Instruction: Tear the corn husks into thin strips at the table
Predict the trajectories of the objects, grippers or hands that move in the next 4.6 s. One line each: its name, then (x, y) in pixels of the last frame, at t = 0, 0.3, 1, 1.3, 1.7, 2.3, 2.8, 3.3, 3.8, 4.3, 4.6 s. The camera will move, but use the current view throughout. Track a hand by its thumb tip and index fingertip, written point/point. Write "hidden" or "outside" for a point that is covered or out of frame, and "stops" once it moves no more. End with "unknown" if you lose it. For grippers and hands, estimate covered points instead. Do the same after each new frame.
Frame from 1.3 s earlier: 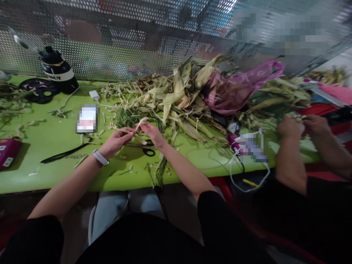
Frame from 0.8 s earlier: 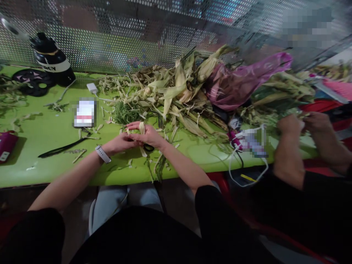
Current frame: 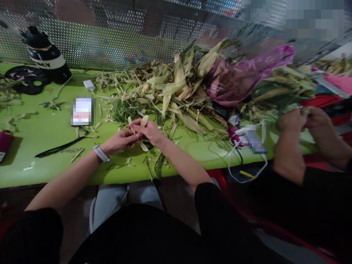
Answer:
pale corn husk strip: (137, 130) (136, 133) (129, 120) (127, 119) (126, 121) (128, 121) (128, 121) (135, 132) (134, 129) (135, 133) (135, 132)
left hand: (142, 135)/(141, 141) (142, 136)/(143, 142) (130, 121)/(134, 121) (129, 122)/(131, 119) (127, 120)/(128, 118) (133, 125)/(130, 121) (129, 122)/(127, 116) (139, 134)/(139, 134) (134, 126)/(134, 128) (139, 132)/(136, 139) (137, 130)/(137, 134)
right hand: (132, 124)/(131, 125) (132, 123)/(133, 125) (147, 110)/(149, 115) (130, 129)/(135, 135) (130, 134)/(134, 139) (131, 129)/(134, 131) (136, 133)/(138, 134) (132, 125)/(130, 126) (141, 115)/(138, 124) (136, 123)/(140, 127) (140, 118)/(143, 121)

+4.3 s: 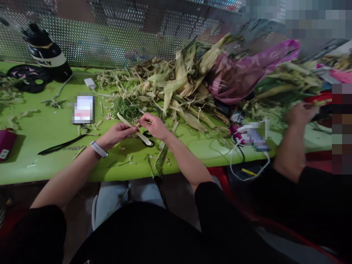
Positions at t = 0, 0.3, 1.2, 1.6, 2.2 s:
pale corn husk strip: (136, 131) (136, 130) (129, 118) (131, 123) (136, 124)
left hand: (140, 129)/(137, 136) (138, 127)/(138, 132) (131, 119)/(130, 118) (138, 125)/(132, 127) (140, 128)/(139, 129)
right hand: (137, 120)/(141, 125) (142, 115)/(144, 118) (130, 134)/(135, 140) (138, 115)/(146, 125) (139, 113)/(132, 120)

